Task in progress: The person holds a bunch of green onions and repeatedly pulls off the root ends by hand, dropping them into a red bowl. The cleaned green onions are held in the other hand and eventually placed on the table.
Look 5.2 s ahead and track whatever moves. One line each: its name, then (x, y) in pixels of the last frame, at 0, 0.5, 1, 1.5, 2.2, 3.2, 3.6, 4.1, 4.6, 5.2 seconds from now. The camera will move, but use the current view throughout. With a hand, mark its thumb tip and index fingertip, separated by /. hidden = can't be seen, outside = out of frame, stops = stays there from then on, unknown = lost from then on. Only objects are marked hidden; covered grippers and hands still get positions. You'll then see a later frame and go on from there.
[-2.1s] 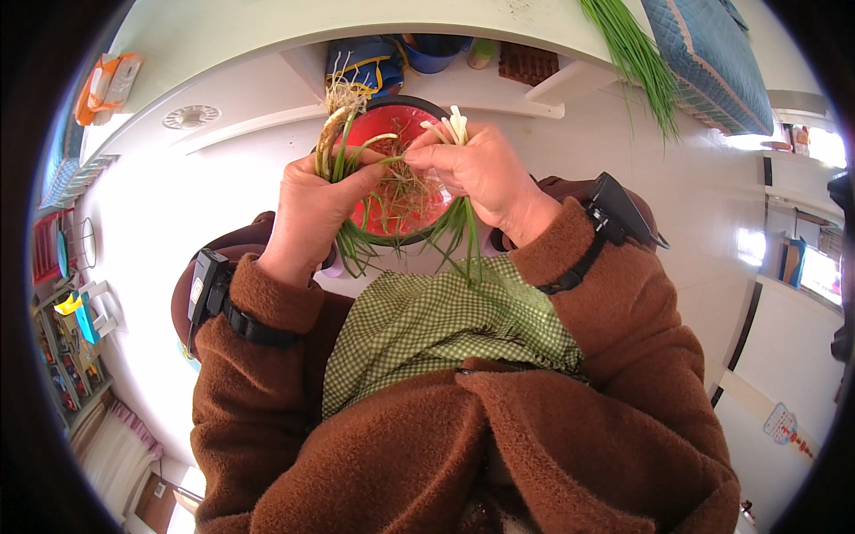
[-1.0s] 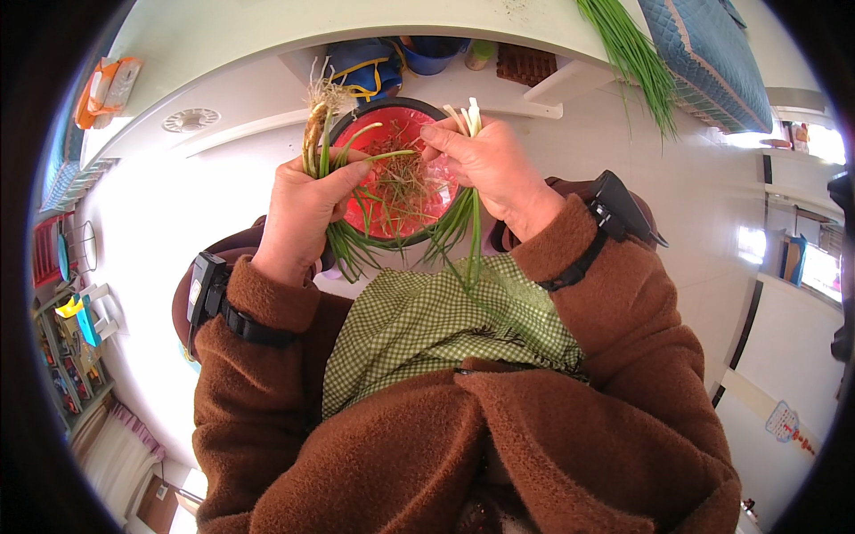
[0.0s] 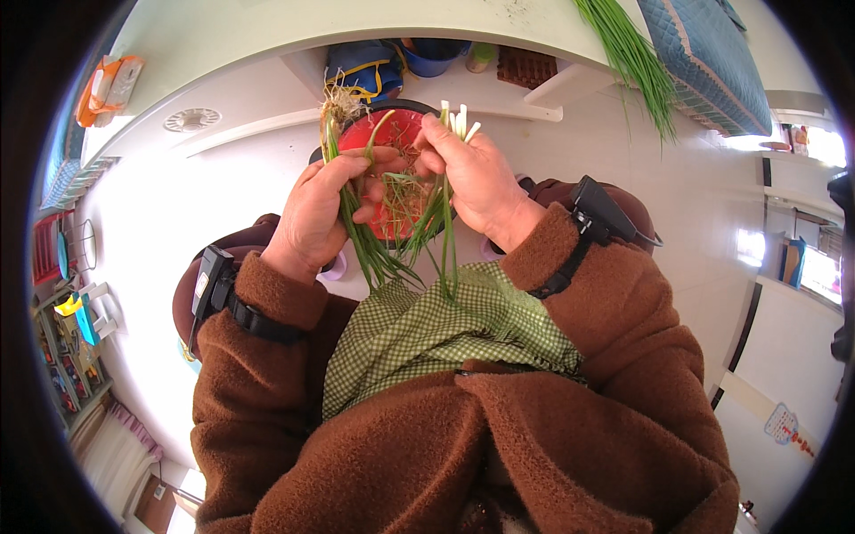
left hand: (366, 157)/(392, 154) (377, 162)/(394, 161) (378, 159)/(391, 165) (384, 165)/(391, 163) (350, 142)/(364, 147) (392, 163)/(396, 166) (388, 163)/(394, 171) (385, 166)/(391, 173) (387, 170)/(392, 177) (378, 157)/(383, 158)
right hand: (423, 123)/(407, 139) (403, 145)/(400, 152) (405, 152)/(403, 156) (402, 161)/(403, 140) (401, 180)/(399, 173) (409, 155)/(403, 151) (415, 152)/(406, 151) (418, 172)/(409, 155) (419, 162)/(419, 158) (406, 166)/(398, 166)

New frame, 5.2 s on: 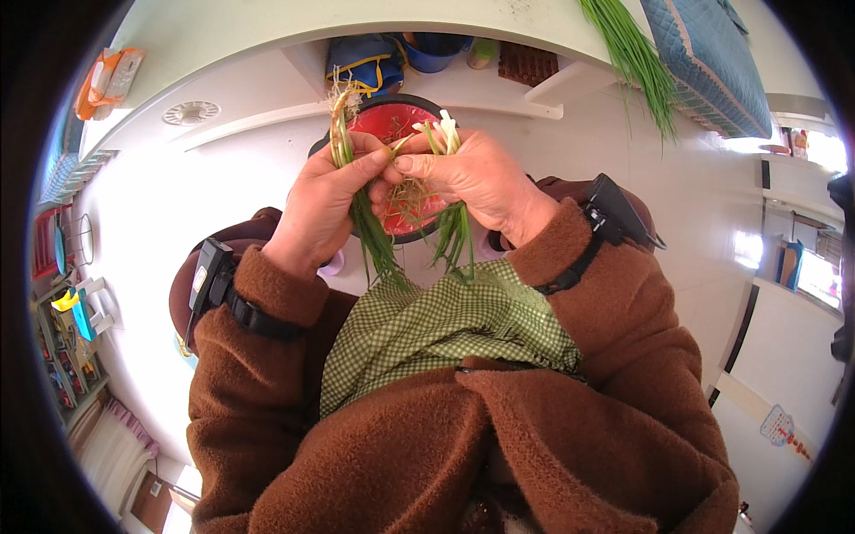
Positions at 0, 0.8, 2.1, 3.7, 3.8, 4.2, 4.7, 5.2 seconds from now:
bunch of cleaned green onions: (452, 194) (447, 190) (464, 177) (450, 188) (450, 189) (454, 186) (455, 186) (487, 162)
left hand: (380, 151)/(385, 152) (368, 132)/(412, 128) (377, 148)/(390, 147) (373, 142)/(379, 144) (378, 144)/(384, 146) (391, 160)/(391, 155) (387, 166)/(394, 156) (381, 180)/(389, 169)
right hand: (408, 160)/(399, 160) (399, 166)/(394, 163) (429, 122)/(425, 123) (409, 154)/(405, 159) (409, 153)/(404, 159) (411, 149)/(402, 154) (416, 148)/(408, 149) (471, 99)/(461, 102)

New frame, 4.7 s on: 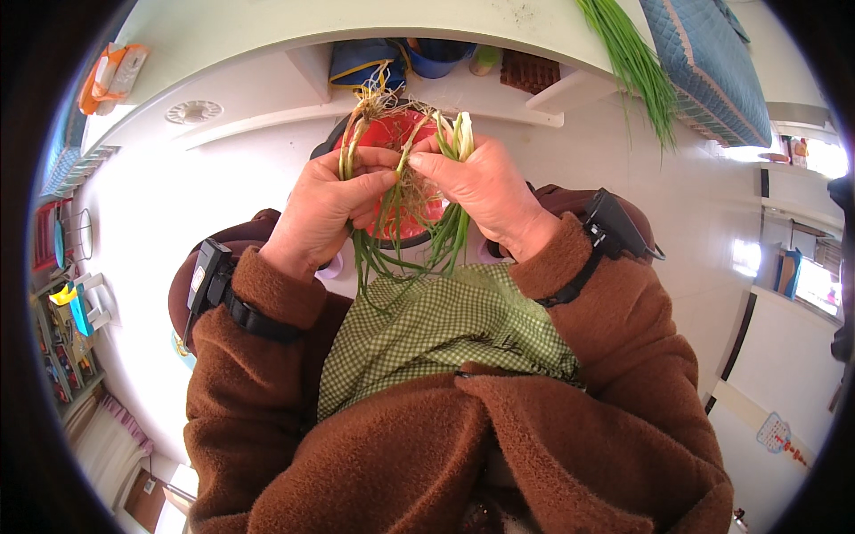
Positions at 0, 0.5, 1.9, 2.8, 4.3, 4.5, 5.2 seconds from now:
bunch of untrimmed green onions: (347, 179) (343, 181) (338, 182) (324, 186) (341, 187) (348, 187) (347, 180)
bunch of cleaned green onions: (457, 195) (490, 171) (462, 191) (470, 189) (461, 199) stops
left hand: (391, 173)/(397, 163) (384, 187)/(392, 176) (382, 179)/(386, 176) (369, 191)/(371, 187) (386, 191)/(388, 194) (391, 188)/(393, 192) (392, 170)/(393, 161)
right hand: (419, 156)/(411, 157) (476, 108)/(465, 111) (424, 159)/(439, 156) (422, 161)/(412, 159) (424, 176)/(413, 168) (415, 180)/(407, 173) (411, 175)/(407, 170)

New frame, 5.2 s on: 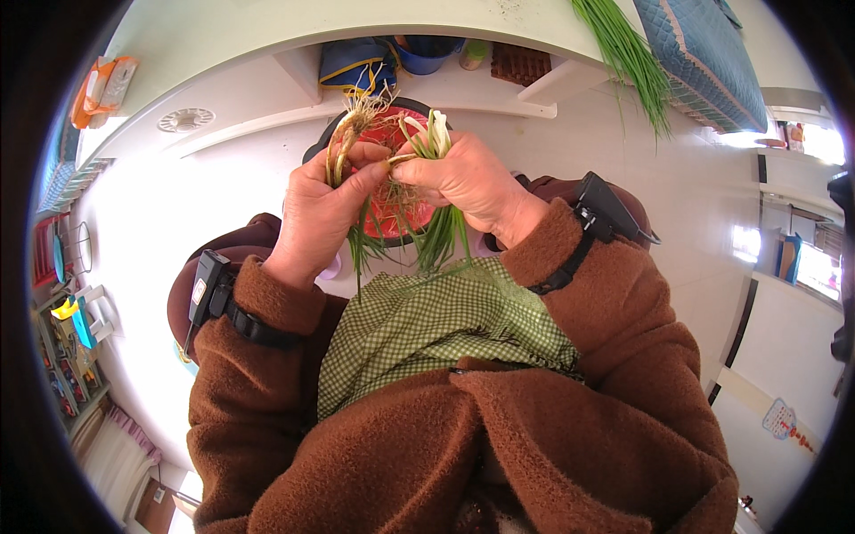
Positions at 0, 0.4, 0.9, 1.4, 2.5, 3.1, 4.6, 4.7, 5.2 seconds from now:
left hand: (380, 167)/(382, 157) (364, 159)/(372, 147) (377, 167)/(380, 160) (382, 164)/(387, 167) (367, 157)/(367, 156) (355, 141)/(379, 148) (386, 166)/(389, 164) (387, 166)/(390, 164) (376, 166)/(381, 166)
right hand: (399, 171)/(396, 166) (398, 172)/(395, 169) (408, 142)/(401, 144) (404, 147)/(396, 143) (402, 158)/(402, 159) (388, 151)/(379, 154) (405, 156)/(407, 158) (404, 157)/(405, 161) (408, 151)/(406, 157)

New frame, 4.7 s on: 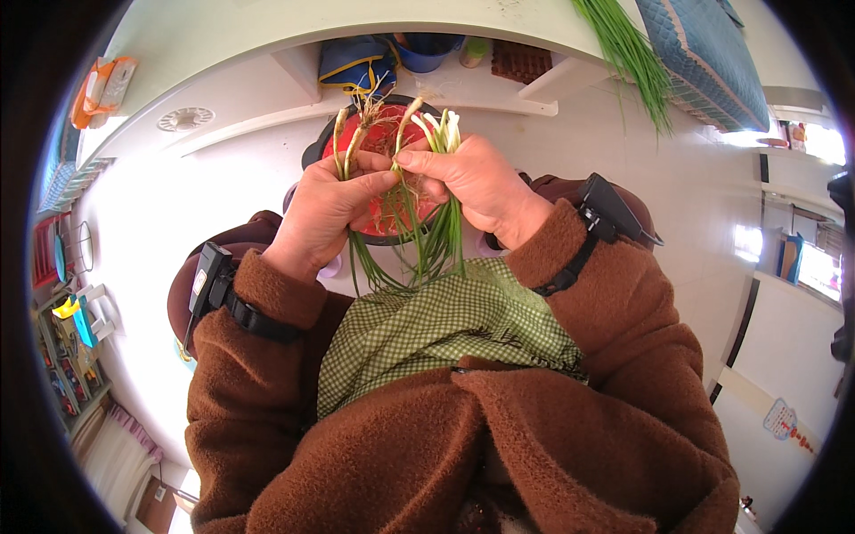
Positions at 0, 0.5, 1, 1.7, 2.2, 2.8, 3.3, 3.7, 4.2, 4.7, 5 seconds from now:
bunch of untrimmed green onions: (345, 178) (334, 177) (319, 175) (301, 176) (307, 178) (308, 178) (329, 183) (330, 176) (334, 172) (349, 175) (358, 179)
bunch of cleaned green onions: (449, 192) (449, 192) (474, 166) (476, 161) (463, 179) (456, 182) (453, 189) (449, 196) (451, 185) (440, 179) (465, 166)
left hand: (387, 164)/(391, 162) (376, 164)/(382, 164) (359, 166)/(364, 169) (343, 168)/(347, 170) (349, 178)/(351, 176) (352, 175)/(352, 175) (371, 182)/(373, 187) (366, 169)/(371, 174) (363, 164)/(367, 168) (350, 137)/(387, 143) (384, 169)/(405, 172)
right hand: (404, 154)/(405, 159) (409, 149)/(407, 155) (455, 108)/(440, 123) (434, 127)/(426, 124) (416, 161)/(411, 158) (419, 172)/(415, 170) (416, 175)/(406, 173) (398, 187)/(394, 178) (411, 141)/(406, 142) (415, 129)/(412, 147) (423, 124)/(416, 119)

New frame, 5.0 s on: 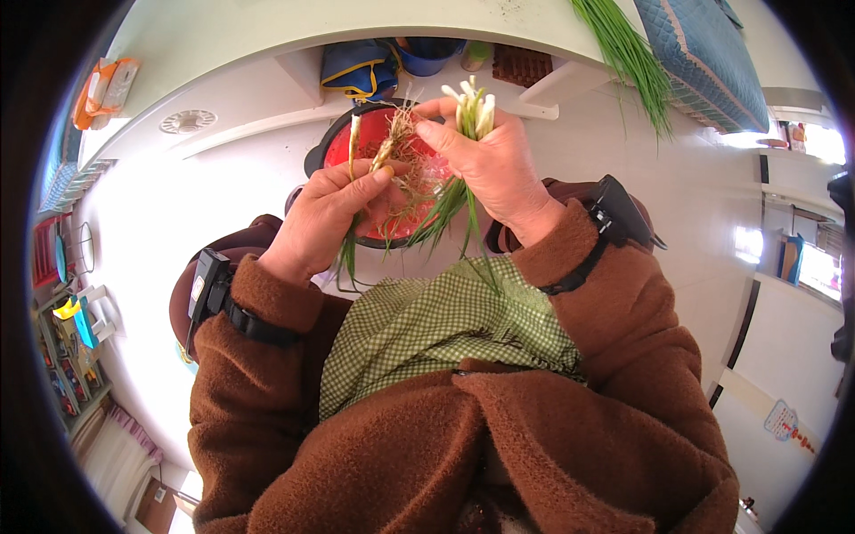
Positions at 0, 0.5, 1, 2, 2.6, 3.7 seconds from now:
bunch of untrimmed green onions: (359, 182) (345, 186) (341, 183) (355, 185) (344, 173) (339, 168)
bunch of cleaned green onions: (465, 168) (462, 184) (457, 185) (443, 195) (448, 196) (438, 189)
left hand: (385, 172)/(405, 175) (384, 183)/(392, 182) (367, 183)/(371, 185) (381, 188)/(390, 182) (352, 153)/(374, 156) (369, 149)/(378, 147)
right hand: (423, 127)/(417, 122) (418, 175)/(410, 167) (421, 181)/(419, 177) (409, 170)/(400, 165) (404, 180)/(389, 170) (396, 159)/(390, 164)

